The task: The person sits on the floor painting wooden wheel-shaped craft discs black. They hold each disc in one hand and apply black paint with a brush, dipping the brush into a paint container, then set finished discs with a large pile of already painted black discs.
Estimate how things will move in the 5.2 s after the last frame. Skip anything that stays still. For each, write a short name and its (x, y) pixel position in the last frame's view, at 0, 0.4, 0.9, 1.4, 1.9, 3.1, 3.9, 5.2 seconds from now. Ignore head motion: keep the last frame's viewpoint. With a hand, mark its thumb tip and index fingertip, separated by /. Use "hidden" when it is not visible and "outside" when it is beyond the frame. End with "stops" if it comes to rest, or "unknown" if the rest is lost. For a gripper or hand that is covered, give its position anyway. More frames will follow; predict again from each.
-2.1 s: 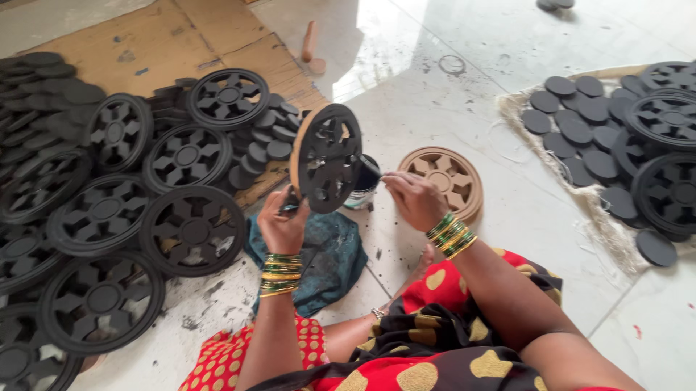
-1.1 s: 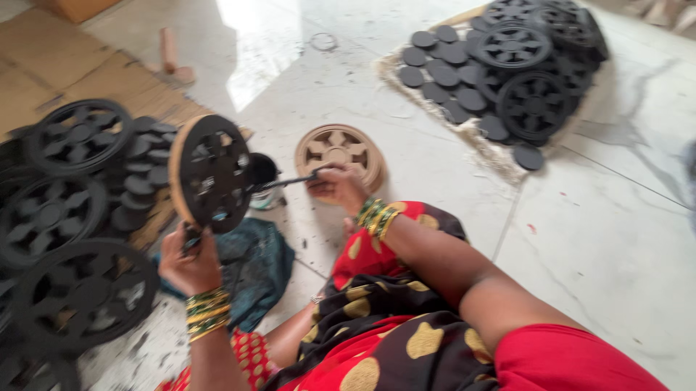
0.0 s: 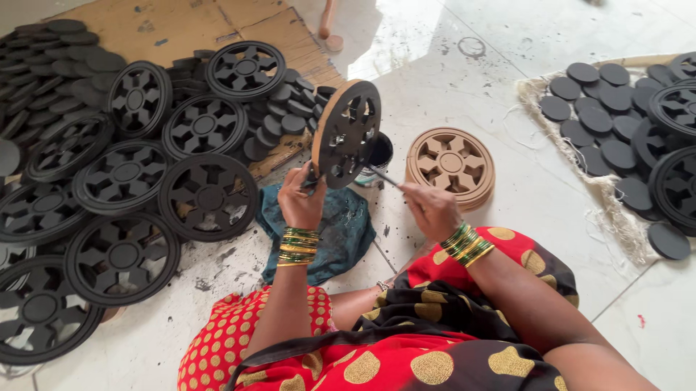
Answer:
black-painted wooden wheel disc: (347, 134) (348, 135) (350, 133) (347, 134) (348, 134) (344, 135) (341, 135) (331, 134)
thin black paintbrush: (389, 180) (383, 178) (388, 179) (388, 174) (387, 180) (379, 187) (396, 148) (405, 154)
left hand: (322, 178)/(312, 161) (323, 179)/(313, 161) (327, 177)/(317, 160) (324, 178)/(313, 160) (322, 177)/(312, 160) (317, 178)/(307, 161) (314, 177)/(303, 162) (308, 175)/(295, 162)
right hand: (406, 196)/(401, 185) (402, 192)/(399, 183) (413, 184)/(406, 178) (408, 188)/(404, 179) (410, 191)/(403, 184) (401, 204)/(396, 197) (416, 169)/(412, 156) (417, 168)/(415, 157)

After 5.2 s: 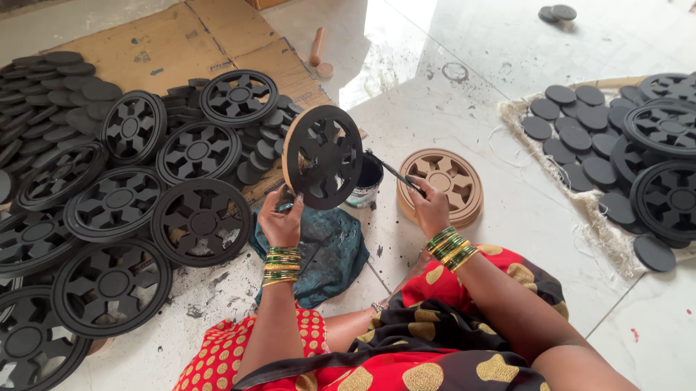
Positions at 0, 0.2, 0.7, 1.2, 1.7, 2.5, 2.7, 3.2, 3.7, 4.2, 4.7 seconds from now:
black-painted wooden wheel disc: (323, 156) (328, 157) (334, 159) (332, 166) (332, 165) (348, 147) (348, 147) (354, 149) (351, 150) stops
thin black paintbrush: (396, 174) (388, 157) (365, 167) (381, 168) (375, 184) (391, 158) (400, 143) (394, 131) (399, 129) (392, 135) (389, 137)
left hand: (301, 196)/(288, 184) (306, 196)/(293, 182) (313, 200)/(301, 185) (313, 210)/(301, 196) (313, 207)/(304, 194) (331, 148)/(325, 133) (332, 149)/(326, 134) (342, 148)/(336, 139) (340, 157)/(333, 141) (339, 158)/(331, 142) (336, 155)/(326, 142)
right hand: (408, 188)/(406, 177) (401, 170)/(397, 161) (391, 186)/(385, 171) (381, 173)/(379, 172) (392, 181)/(389, 180) (412, 156)/(410, 155) (428, 145)/(423, 144) (425, 138)/(420, 136) (425, 135)/(423, 131) (423, 138)/(420, 133) (420, 140)/(417, 135)

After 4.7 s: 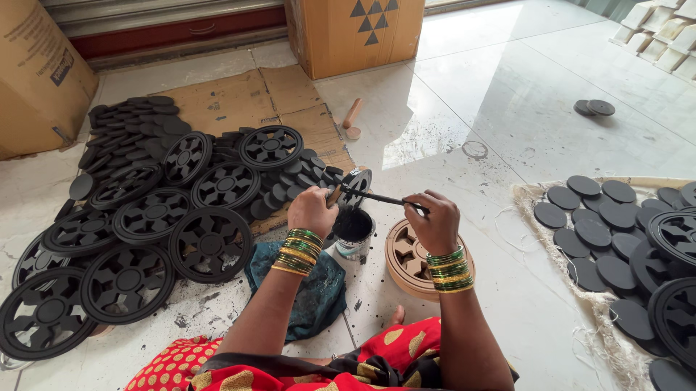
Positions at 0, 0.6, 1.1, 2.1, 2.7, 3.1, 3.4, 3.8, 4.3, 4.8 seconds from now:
thin black paintbrush: (382, 198) (391, 190) (401, 189) (389, 193) (380, 197) (381, 195) (367, 206) (358, 214) (366, 214) (347, 218)
left hand: (335, 205)/(330, 192) (341, 206)/(334, 192) (347, 197)/(344, 192) (329, 218)/(324, 205) (328, 218)/(323, 205) (328, 219)/(325, 205) (328, 216)/(325, 203) (329, 217)/(325, 204) (329, 215)/(323, 200) (329, 218)/(310, 183)
right hand: (410, 205)/(408, 200) (414, 200)/(414, 197) (422, 200)/(422, 196) (407, 204)/(408, 202) (397, 208)/(399, 205) (394, 209)/(396, 205) (380, 222)/(381, 217) (374, 227)/(375, 223) (376, 224)/(377, 222) (359, 236)/(366, 237)

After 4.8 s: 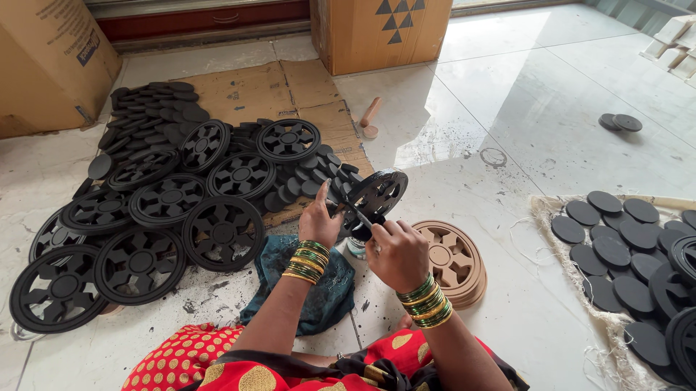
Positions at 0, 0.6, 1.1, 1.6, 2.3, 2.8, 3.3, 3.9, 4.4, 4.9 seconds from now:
thin black paintbrush: (362, 217) (383, 201) (410, 193) (409, 198) (413, 196) (418, 205) (409, 203) (405, 200) (407, 197) (427, 180)
left hand: (341, 215)/(325, 179) (341, 213)/(333, 187) (336, 208)/(334, 192) (336, 207)/(334, 191) (336, 209)/(334, 192) (335, 210)/(333, 193) (334, 212)/(330, 197) (338, 226)/(321, 200) (349, 199)/(346, 189) (350, 202)/(345, 192)
right hand: (373, 236)/(380, 237) (397, 217)/(398, 214) (428, 207)/(428, 204) (429, 211)/(428, 207) (434, 209)/(432, 207) (438, 212)/(434, 212) (421, 204)/(418, 206) (420, 204)/(419, 206) (425, 203)/(422, 204) (446, 195)/(442, 189)

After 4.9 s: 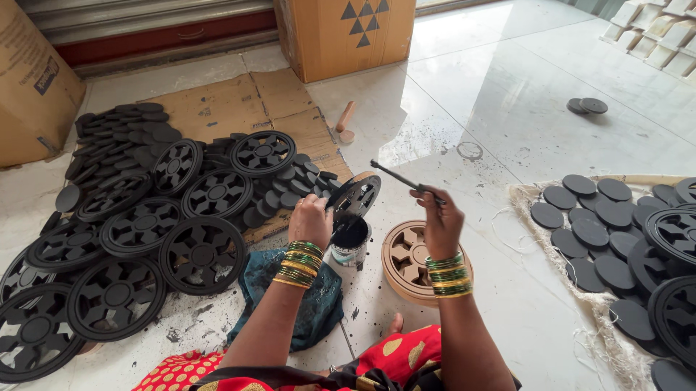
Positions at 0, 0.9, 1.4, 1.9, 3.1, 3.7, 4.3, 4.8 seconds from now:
thin black paintbrush: (405, 181) (396, 186) (394, 188) (391, 190) (405, 194) (387, 195) (400, 178) (383, 192)
left hand: (331, 210)/(326, 200) (333, 211)/(328, 201) (333, 212)/(328, 201) (334, 212)/(328, 201) (330, 209)/(325, 197) (326, 221)/(317, 208) (321, 231)/(311, 219) (319, 231)/(310, 219)
right hand: (425, 194)/(421, 188) (412, 197)/(408, 192) (406, 200)/(403, 194) (403, 201)/(399, 195) (431, 191)/(424, 191) (421, 195)/(405, 195) (429, 195)/(416, 189) (403, 202)/(395, 197)

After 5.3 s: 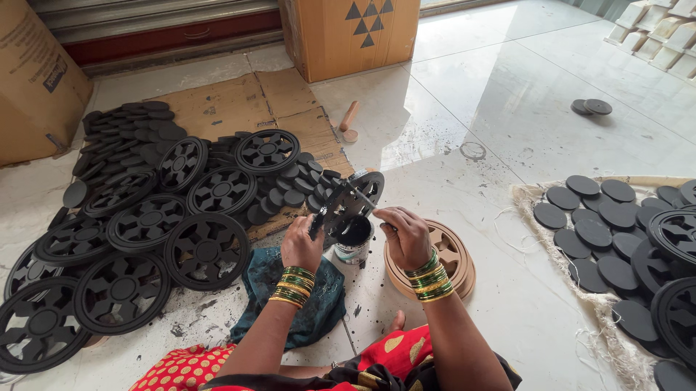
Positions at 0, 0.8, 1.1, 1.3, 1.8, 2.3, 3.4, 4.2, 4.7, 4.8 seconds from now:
thin black paintbrush: (368, 202) (379, 184) (360, 208) (390, 188) (386, 196) (382, 201) (364, 220) (396, 195) stops
right hand: (386, 220)/(380, 210) (392, 206)/(386, 198) (383, 216)/(375, 211) (411, 197)/(404, 194) (413, 195)/(405, 196) (412, 196)/(402, 199) (376, 222)/(375, 222) (418, 194)/(410, 195) (427, 196)/(414, 195) (427, 196)/(414, 195)

